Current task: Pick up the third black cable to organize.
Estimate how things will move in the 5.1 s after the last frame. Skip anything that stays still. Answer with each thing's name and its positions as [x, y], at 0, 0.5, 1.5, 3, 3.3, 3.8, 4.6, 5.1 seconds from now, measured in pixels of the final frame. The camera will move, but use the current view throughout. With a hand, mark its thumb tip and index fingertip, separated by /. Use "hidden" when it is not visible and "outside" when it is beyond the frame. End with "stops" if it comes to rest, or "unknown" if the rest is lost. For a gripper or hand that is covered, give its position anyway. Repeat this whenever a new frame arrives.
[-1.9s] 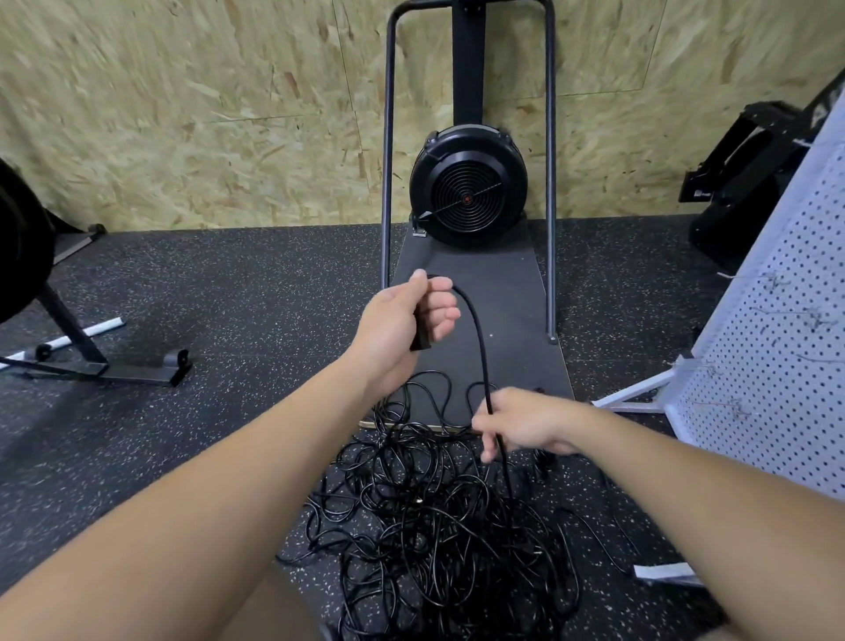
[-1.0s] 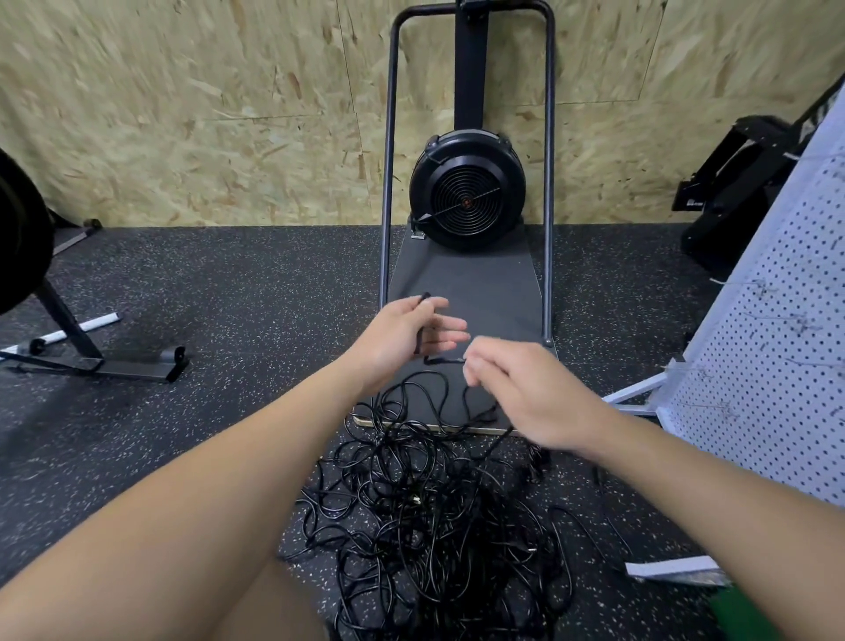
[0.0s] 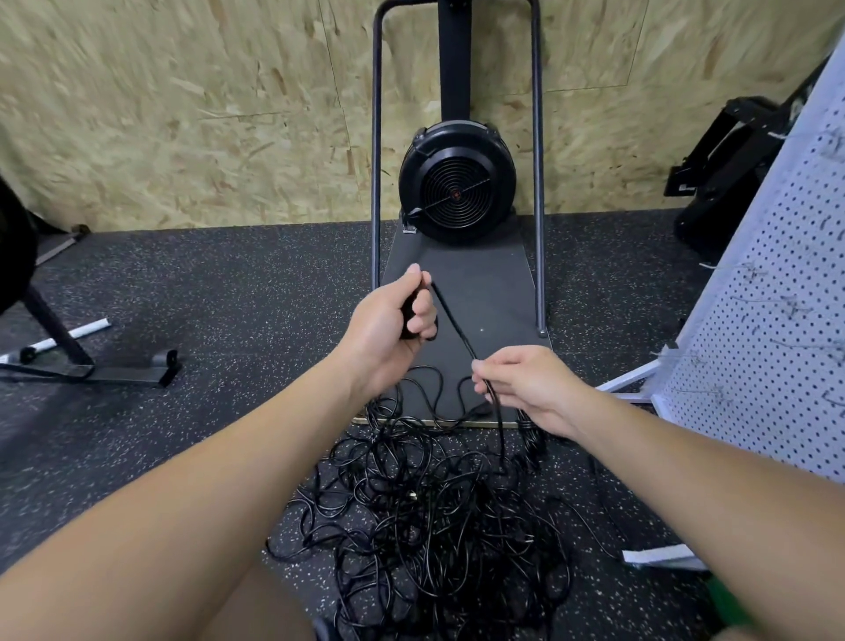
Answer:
black power cable: [420, 312] [446, 351] [420, 325] [424, 337] [421, 340] [452, 364] [431, 334] [398, 330]
left hand: [419, 273]/[431, 286] [451, 312]/[442, 333] [423, 288]/[426, 305] [432, 302]/[427, 319] [432, 303]/[431, 313] [493, 331]/[477, 369] [436, 296]/[434, 311] [409, 293]/[417, 301]
right hand: [474, 367]/[477, 377] [465, 368]/[465, 347] [515, 347]/[515, 352] [513, 365]/[522, 357] [476, 365]/[488, 370] [469, 370]/[493, 333] [480, 420]/[478, 412] [448, 380]/[446, 399]

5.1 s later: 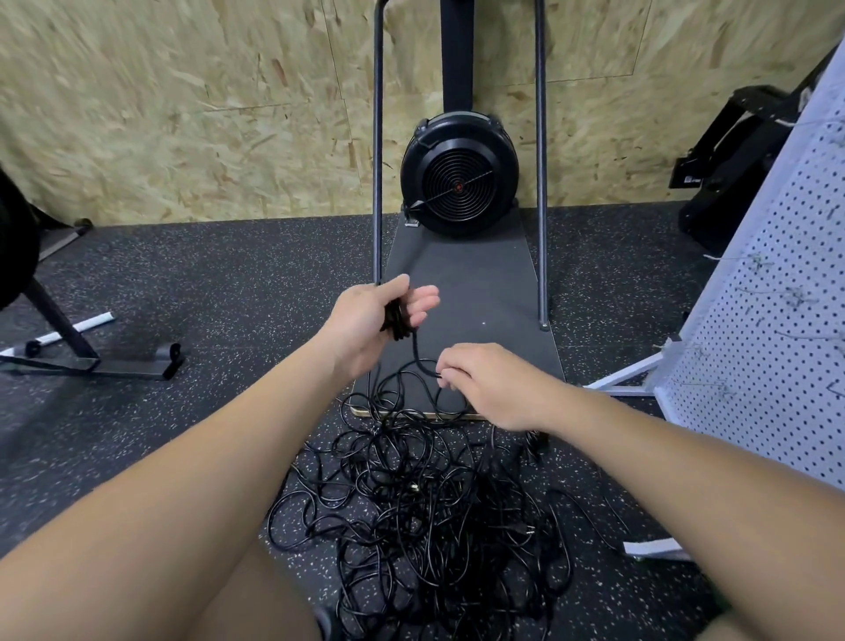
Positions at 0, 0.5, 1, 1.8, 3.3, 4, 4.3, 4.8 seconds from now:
black power cable: [399, 321] [456, 345] [443, 337] [463, 340] [446, 312] [483, 349] [487, 340] [502, 321]
left hand: [409, 284]/[418, 291] [485, 326]/[482, 343] [453, 314]/[448, 320] [474, 294]/[488, 332] [466, 299]/[463, 320] [489, 364]/[490, 358] [489, 326]/[486, 336] [494, 299]/[494, 314]
right hand: [449, 371]/[447, 390] [479, 324]/[486, 319] [503, 424]/[498, 390] [477, 325]/[505, 322] [463, 360]/[472, 360] [484, 321]/[481, 333] [482, 296]/[500, 329] [501, 277]/[497, 309]

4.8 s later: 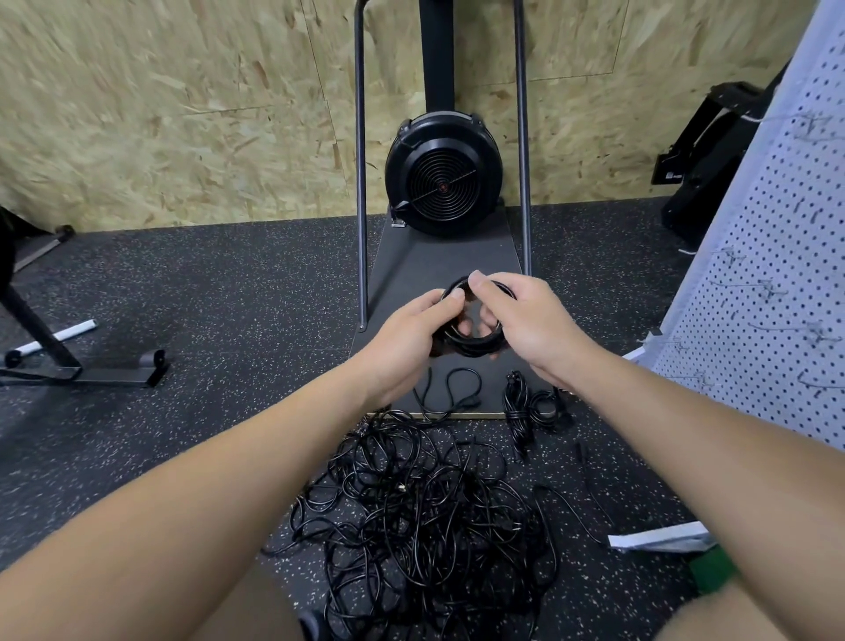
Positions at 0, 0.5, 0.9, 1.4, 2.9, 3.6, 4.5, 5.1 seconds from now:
black power cable: [475, 320] [453, 336] [433, 334] [423, 333] [445, 331] [445, 318] [449, 306] [464, 310]
left hand: [466, 298]/[468, 313] [432, 273]/[445, 328] [417, 276]/[403, 326] [411, 280]/[415, 318] [434, 274]/[408, 322] [447, 270]/[427, 302] [427, 256]/[432, 299] [439, 267]/[460, 290]
right hand: [473, 276]/[471, 308] [442, 309]/[452, 317] [480, 371]/[479, 377] [518, 312]/[521, 334] [434, 339]/[436, 339] [518, 345]/[504, 363] [498, 291]/[487, 303] [492, 297]/[474, 297]

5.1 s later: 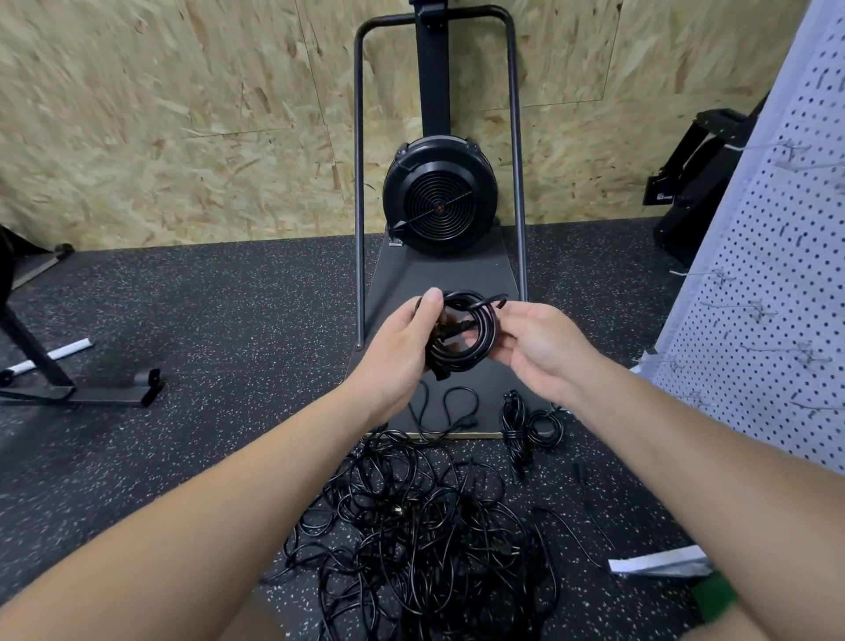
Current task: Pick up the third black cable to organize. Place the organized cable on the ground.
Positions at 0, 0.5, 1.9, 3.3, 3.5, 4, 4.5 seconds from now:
black power cable: [459, 332] [466, 325] [438, 332] [566, 428] [563, 451] [552, 446] [569, 447]
left hand: [435, 290]/[456, 313] [445, 290]/[455, 328] [445, 299]/[445, 316] [553, 424]/[554, 416] [553, 443]/[545, 433] [545, 436]/[537, 429] [498, 434]/[497, 435]
right hand: [487, 319]/[469, 319] [499, 302]/[487, 305] [442, 385]/[434, 335] [588, 421]/[589, 411] [583, 439]/[586, 433] [572, 442]/[578, 440] [518, 431]/[519, 430]

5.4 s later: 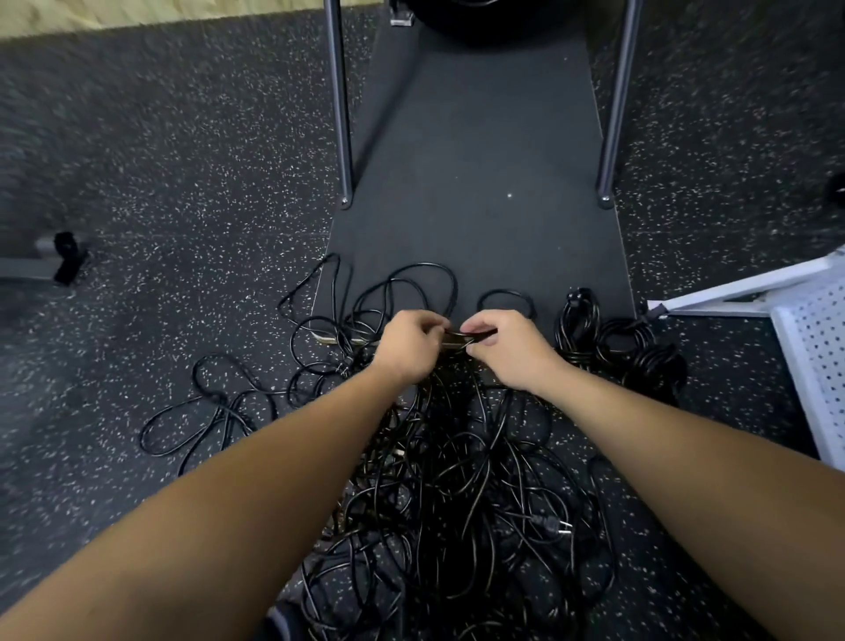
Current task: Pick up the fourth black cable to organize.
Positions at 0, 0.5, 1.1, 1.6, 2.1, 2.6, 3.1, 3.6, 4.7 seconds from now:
black power cable: [456, 337] [442, 326] [524, 369] [495, 246] [410, 209] [465, 284] [463, 315] [434, 271] [569, 348]
left hand: [437, 331]/[447, 332] [423, 264]/[423, 273] [345, 352]/[405, 257] [514, 478]/[518, 396] [436, 237]/[423, 261] [456, 340]/[451, 319] [446, 291]/[414, 325] [252, 190]/[266, 259] [512, 454]/[478, 423]
right hand: [473, 353]/[463, 334] [495, 300]/[451, 288] [533, 459]/[539, 464] unknown

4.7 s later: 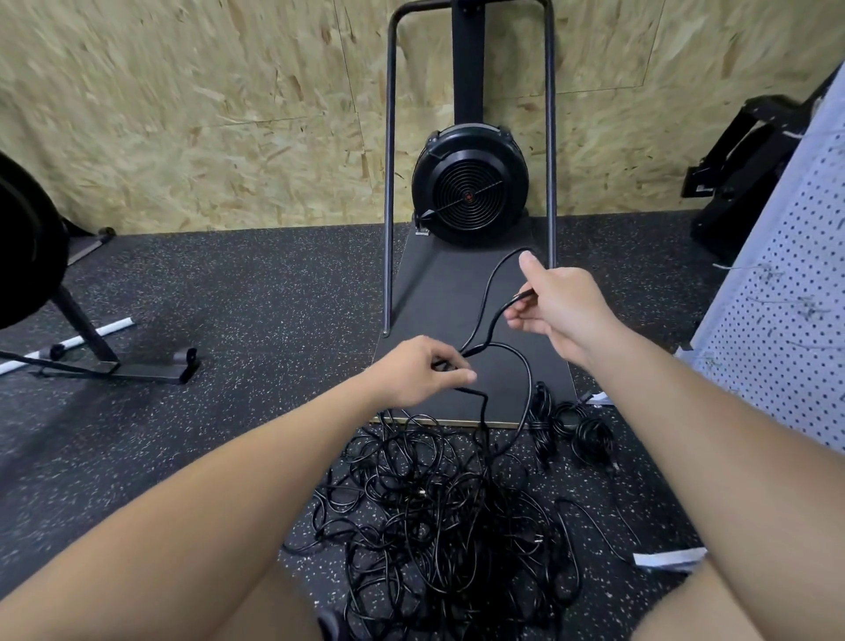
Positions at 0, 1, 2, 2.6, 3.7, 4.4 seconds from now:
black power cable: [486, 341] [463, 328] [426, 373] [462, 348] [454, 322] [456, 342]
left hand: [475, 377]/[466, 378] [419, 324]/[428, 315] [346, 327]/[364, 322] [438, 329]/[442, 289] [424, 316]/[433, 314] [450, 300]/[457, 312]
right hand: [522, 257]/[519, 292] [499, 369]/[490, 346] [547, 318]/[545, 322] [492, 344]/[504, 358] [471, 307]/[468, 322] [472, 342]/[463, 336]

